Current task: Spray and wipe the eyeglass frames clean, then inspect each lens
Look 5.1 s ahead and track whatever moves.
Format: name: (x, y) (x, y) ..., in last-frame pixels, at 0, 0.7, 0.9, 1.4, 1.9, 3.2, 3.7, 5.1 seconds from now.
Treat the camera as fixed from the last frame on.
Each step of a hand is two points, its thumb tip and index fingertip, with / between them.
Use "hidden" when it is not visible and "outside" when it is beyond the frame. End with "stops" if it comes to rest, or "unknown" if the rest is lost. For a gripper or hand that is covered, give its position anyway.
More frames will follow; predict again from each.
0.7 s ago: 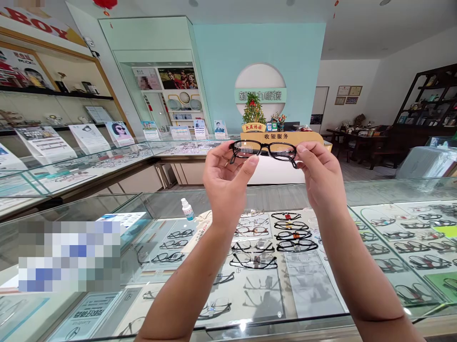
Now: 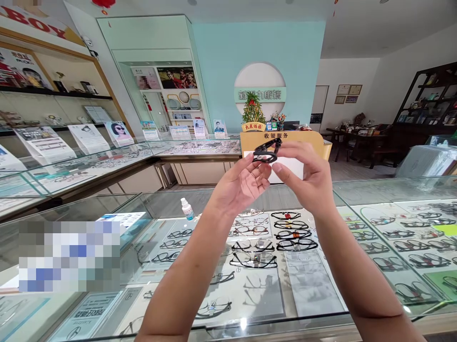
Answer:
black rectangular eyeglasses: (267, 151) (279, 159) (296, 193) (312, 259) (302, 266) (298, 262) stops
black round-rimmed eyeglasses: (296, 244) (296, 244) (296, 244) (296, 244) (296, 244) (277, 210) (266, 215) (263, 219)
left hand: (254, 151)/(261, 158) (263, 161)/(268, 173) (246, 176)/(245, 181) (220, 196)/(218, 199) (222, 194)/(220, 201) (243, 206)/(245, 204) (254, 213)/(248, 215) (259, 223)/(258, 218)
right hand: (274, 165)/(271, 157) (280, 179)/(279, 171) (296, 203)/(296, 197) (308, 252)/(304, 252) (309, 261)/(307, 264) (281, 214)/(280, 211) (272, 216)/(265, 215) (263, 220)/(267, 222)

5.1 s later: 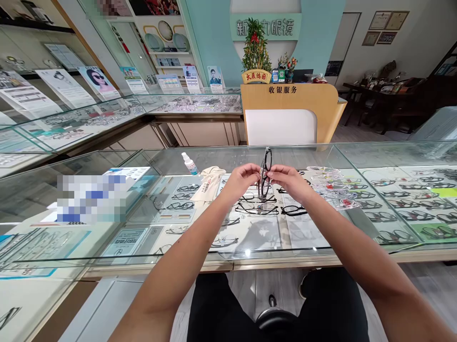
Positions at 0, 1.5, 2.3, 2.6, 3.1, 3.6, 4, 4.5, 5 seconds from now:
black round-rimmed eyeglasses: (266, 173) (278, 159) (284, 153) (302, 144) (299, 150) (285, 159) (270, 171) (278, 165) (281, 161)
small white spray bottle: (190, 164) (190, 164) (190, 164) (190, 163) (190, 162) (232, 163) (245, 173) (243, 172) (219, 158)
left hand: (262, 177)/(261, 173) (268, 179)/(269, 174) (268, 177)/(267, 171) (208, 153)/(189, 142) (199, 165)/(193, 162) (224, 147)/(236, 164) (245, 158)/(251, 179) (240, 155)/(250, 178) (221, 151)/(224, 159)
right hand: (266, 174)/(270, 176) (282, 158)/(283, 164) (288, 153)/(288, 158) (305, 145)/(302, 148) (305, 147)/(300, 150) (283, 158)/(288, 165) (269, 171)/(277, 177) (276, 163)/(280, 171) (281, 160)/(285, 167)

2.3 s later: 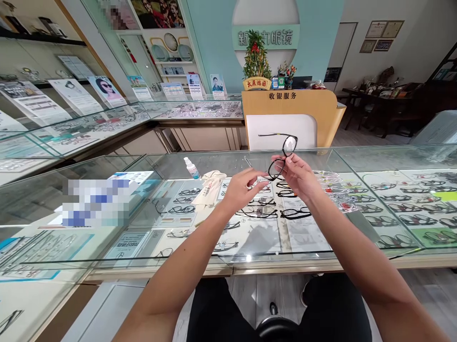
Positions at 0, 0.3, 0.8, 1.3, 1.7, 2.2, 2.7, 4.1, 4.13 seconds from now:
black round-rimmed eyeglasses: (283, 158) (299, 149) (297, 154) (283, 163) (269, 175) (276, 169) (280, 165) stops
small white spray bottle: (192, 169) (192, 167) (193, 166) (232, 167) (245, 177) (242, 175) (220, 162) (187, 169) (187, 169)
left hand: (267, 181)/(266, 175) (210, 158)/(192, 147) (201, 169)/(196, 166) (225, 151)/(237, 168) (245, 162)/(251, 182) (240, 160)/(249, 182) (222, 155)/(225, 163) (215, 178)/(208, 177) (215, 178)/(208, 177)
right hand: (286, 158)/(286, 163) (303, 149)/(299, 152) (302, 152)/(298, 154) (281, 162)/(287, 169) (267, 175)/(275, 181) (275, 167)/(279, 175) (280, 164)/(283, 171) stops

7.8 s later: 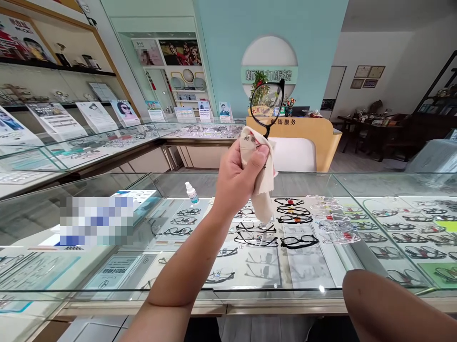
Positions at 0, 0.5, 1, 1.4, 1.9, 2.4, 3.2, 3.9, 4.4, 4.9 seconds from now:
black round-rimmed eyeglasses: (265, 127) (282, 139) (274, 139) (276, 140) (274, 140) (276, 148) (272, 163) (271, 167) (266, 170) (266, 170)
beige cleaning cloth: (260, 173) (273, 181) (269, 171) (272, 179) (265, 176) (256, 171) (252, 170) (250, 178) stops
left hand: (270, 144)/(264, 152) (283, 149)/(279, 161) (286, 157)/(279, 150) (275, 152)/(278, 162) (269, 146)/(275, 152) (249, 137)/(262, 148) (270, 161)/(260, 154) (263, 155)/(256, 163) (261, 144)/(254, 162) (271, 153)/(256, 161)

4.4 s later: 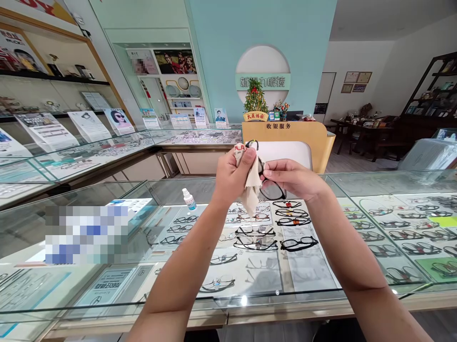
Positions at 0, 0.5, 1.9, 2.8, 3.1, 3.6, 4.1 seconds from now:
black round-rimmed eyeglasses: (263, 174) (263, 174) (282, 165) (255, 138) (256, 140) (264, 132) (263, 132)
beige cleaning cloth: (249, 181) (248, 180) (244, 169) (213, 167) (215, 166) (220, 160) (221, 159)
left hand: (257, 149)/(251, 167) (267, 158)/(253, 166) (275, 175)/(260, 142) (245, 159)/(206, 130) (247, 155)/(208, 130) (252, 150)/(230, 127) (250, 151)/(228, 127)
right hand: (264, 173)/(262, 179) (262, 172)/(260, 179) (282, 159)/(285, 172) (327, 141)/(312, 143) (274, 159)/(299, 124) (283, 145)/(301, 123) (282, 145)/(297, 118)

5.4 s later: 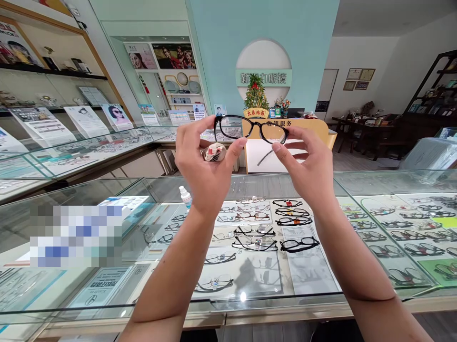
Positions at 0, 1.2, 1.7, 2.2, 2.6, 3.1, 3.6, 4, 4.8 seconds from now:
black round-rimmed eyeglasses: (253, 128) (253, 131) (256, 134) (256, 134) (261, 136) (261, 134) (261, 136) (257, 135) (255, 134)
beige cleaning cloth: (215, 153) (219, 158) (219, 158) (221, 156) (226, 157) (226, 155) (233, 160) (225, 160) (230, 164)
left hand: (244, 143)/(217, 120) (253, 150)/(210, 126) (253, 151)/(212, 124) (252, 148)/(216, 126) (258, 149)/(223, 130) (259, 148)/(226, 132) (255, 146)/(233, 123) (253, 143)/(220, 121) (242, 134)/(222, 125)
right hand: (274, 146)/(282, 128) (276, 144)/(286, 120) (298, 132)/(293, 127) (295, 132)/(291, 131) (301, 127)/(296, 130) (300, 126)/(297, 132) (298, 132)/(294, 132) (295, 131)/(291, 133) (296, 131)/(291, 137)

